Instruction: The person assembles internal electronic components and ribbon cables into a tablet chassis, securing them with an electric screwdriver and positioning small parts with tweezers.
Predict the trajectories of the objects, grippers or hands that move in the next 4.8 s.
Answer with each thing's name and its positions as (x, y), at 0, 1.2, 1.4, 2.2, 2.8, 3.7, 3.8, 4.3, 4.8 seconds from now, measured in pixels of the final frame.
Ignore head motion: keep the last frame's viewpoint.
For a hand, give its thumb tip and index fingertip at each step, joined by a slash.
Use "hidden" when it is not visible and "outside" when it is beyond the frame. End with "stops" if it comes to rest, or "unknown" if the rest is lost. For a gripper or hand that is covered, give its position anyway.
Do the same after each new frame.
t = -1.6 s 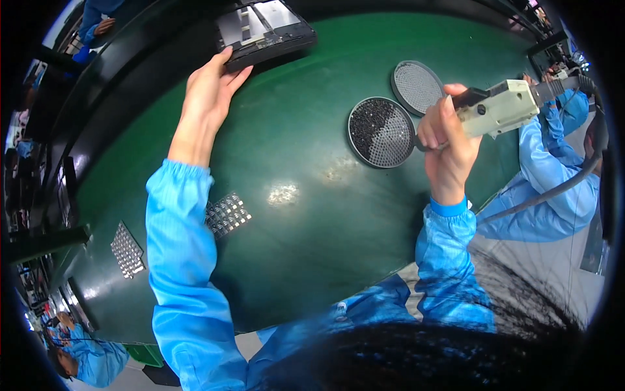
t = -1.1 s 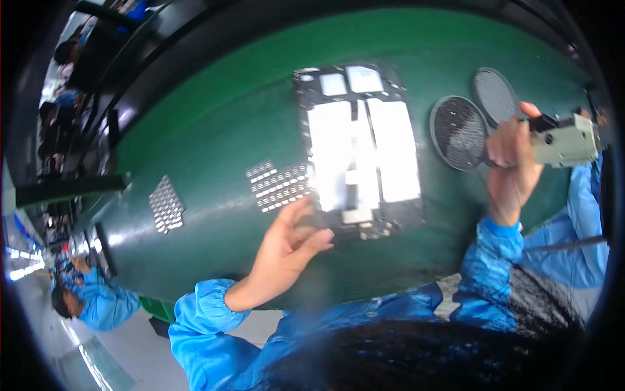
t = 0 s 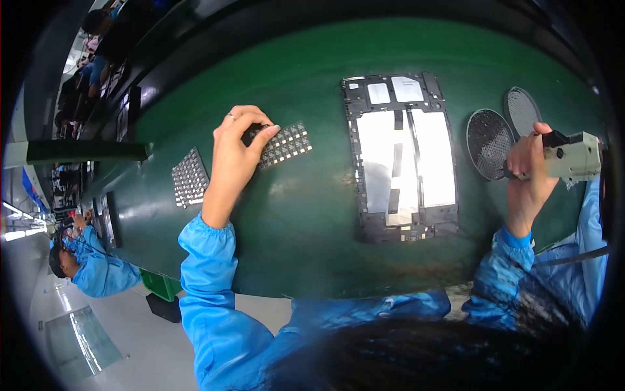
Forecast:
black tablet chassis with silver battery: (400, 156) (393, 156) (396, 158) (388, 157) (407, 145) (408, 138) (408, 137) (406, 137) (384, 140)
beige electric screwdriver: (564, 159) (580, 164) (572, 157) (551, 138) (430, 180) (425, 168) (421, 173) (423, 171) (485, 151)
left hand: (276, 129)/(268, 126) (352, 204)/(340, 173) (353, 202)/(340, 159) (348, 204)/(334, 159) (365, 205)/(349, 161) stops
right hand: (537, 135)/(534, 119) (559, 148)/(552, 126) (528, 137)/(536, 123) (506, 121)/(508, 129) (365, 177)/(388, 136) (359, 167)/(388, 142) (356, 169)/(385, 145) (352, 174)/(377, 147) (385, 213)/(396, 93)

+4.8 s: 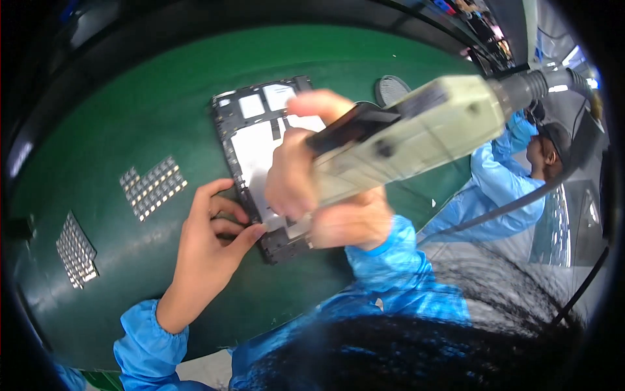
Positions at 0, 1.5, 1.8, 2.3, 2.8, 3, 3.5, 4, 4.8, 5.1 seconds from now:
black tablet chassis with silver battery: (262, 156) (281, 172) (282, 166) (265, 175) (254, 174) (254, 175) (255, 174) stops
beige electric screwdriver: (400, 142) (470, 126) (459, 128) (423, 213) (332, 229) (327, 226) (327, 234) (317, 254) (332, 196) (333, 199)
left hand: (260, 229)/(236, 185) (233, 252)/(212, 213) (245, 247)/(217, 198) (256, 240)/(234, 190) (252, 226)/(234, 190) (252, 225)/(233, 189) (252, 224)/(232, 189) (239, 223)/(238, 190) (258, 235)/(236, 192) (259, 238)/(236, 192)
right hand: (304, 238)/(285, 99) (420, 113)/(426, 98) (401, 120)/(413, 113) (375, 214)/(389, 154) (280, 242)/(302, 178) (276, 235)/(298, 172) (253, 243)/(296, 202) (255, 266)/(284, 228) (272, 196)/(292, 155) (269, 205)/(293, 163)

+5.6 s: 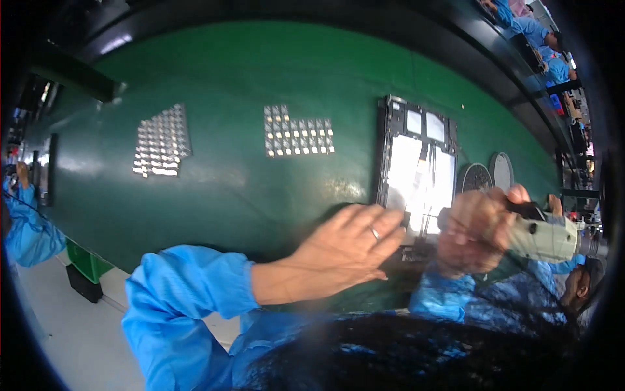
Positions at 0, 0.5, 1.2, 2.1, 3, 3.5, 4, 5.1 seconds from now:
black tablet chassis with silver battery: (418, 178) (423, 56) (418, 43) stops
beige electric screwdriver: (535, 235) (509, 204) (525, 215) (517, 197) (532, 201) (535, 208) stops
notched panel of small circuit boards: (298, 135) (298, 135) (313, 148) (340, 151) stops
rectangular panel of small circuit boards: (163, 138) (163, 138) (163, 138) (186, 137) (344, 136) (394, 186) (380, 188) (380, 227)
left hand: (383, 275)/(395, 229) (395, 98)/(396, 65) (312, 172)/(320, 134) (183, 159)/(177, 104) (337, 119)/(335, 104) (382, 199)/(372, 162) (372, 208)/(368, 179) (368, 209)/(372, 202)
right hand: (510, 227)/(512, 192) (474, 195)/(475, 180) (502, 198)/(505, 183) (474, 190)/(504, 167) (503, 210)/(530, 211) (471, 179)/(463, 147) (412, 205)/(406, 177) (432, 197)/(412, 183)

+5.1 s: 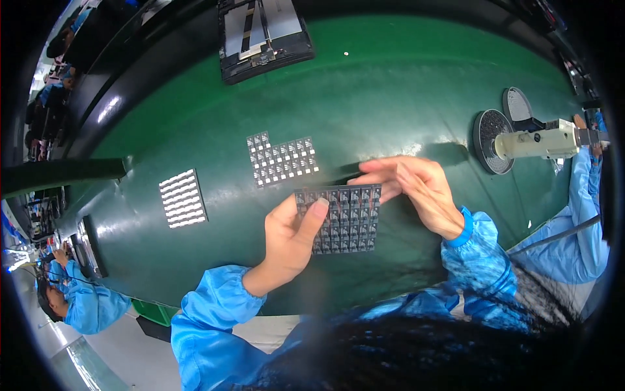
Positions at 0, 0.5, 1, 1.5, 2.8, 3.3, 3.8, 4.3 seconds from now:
left hand: (321, 206)/(329, 195) (322, 206)/(328, 194) (322, 208)/(328, 195) (331, 211)/(337, 208) (366, 277)/(378, 261) (368, 276)/(378, 261) stops
right hand: (389, 171)/(366, 161) (405, 157)/(402, 156) (412, 146)/(396, 150) (389, 184)/(372, 182) (381, 227)/(398, 219) (382, 219)/(405, 212) (371, 211)/(373, 199) (372, 206)/(380, 198)

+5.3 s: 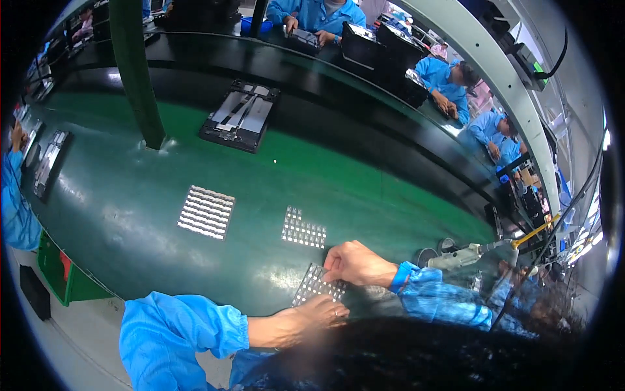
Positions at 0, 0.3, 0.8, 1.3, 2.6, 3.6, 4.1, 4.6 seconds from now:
right hand: (324, 278)/(331, 268) (325, 281)/(335, 272) (326, 276)/(333, 268) (328, 272)/(327, 264) (311, 272)/(313, 262) (309, 272)/(314, 262) (334, 260)/(337, 253) (356, 251)/(360, 244)

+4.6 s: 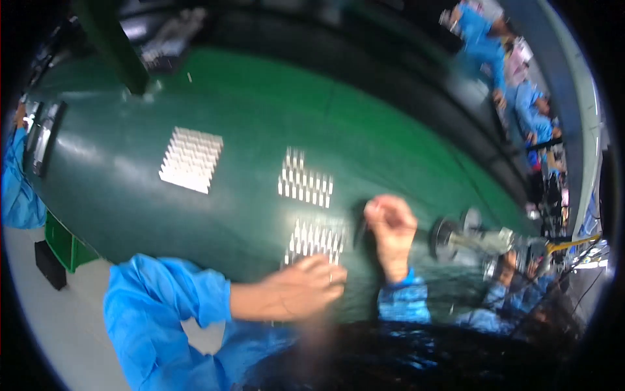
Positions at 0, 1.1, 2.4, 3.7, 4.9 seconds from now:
rectangular panel of small circuit boards: (314, 244) (312, 252) (313, 253) (295, 239) (297, 202)
thin black strip: (360, 231) (359, 235) (355, 208) (339, 158) (350, 157)
left hand: (325, 299)/(336, 289) (326, 299)/(340, 288) (293, 274)/(311, 221) (286, 232)/(290, 214) (292, 232)/(308, 182)
right hand: (370, 212)/(376, 204) (374, 218)/(382, 214) (370, 222)/(370, 220) (323, 206)/(342, 181) (347, 175)/(349, 172)

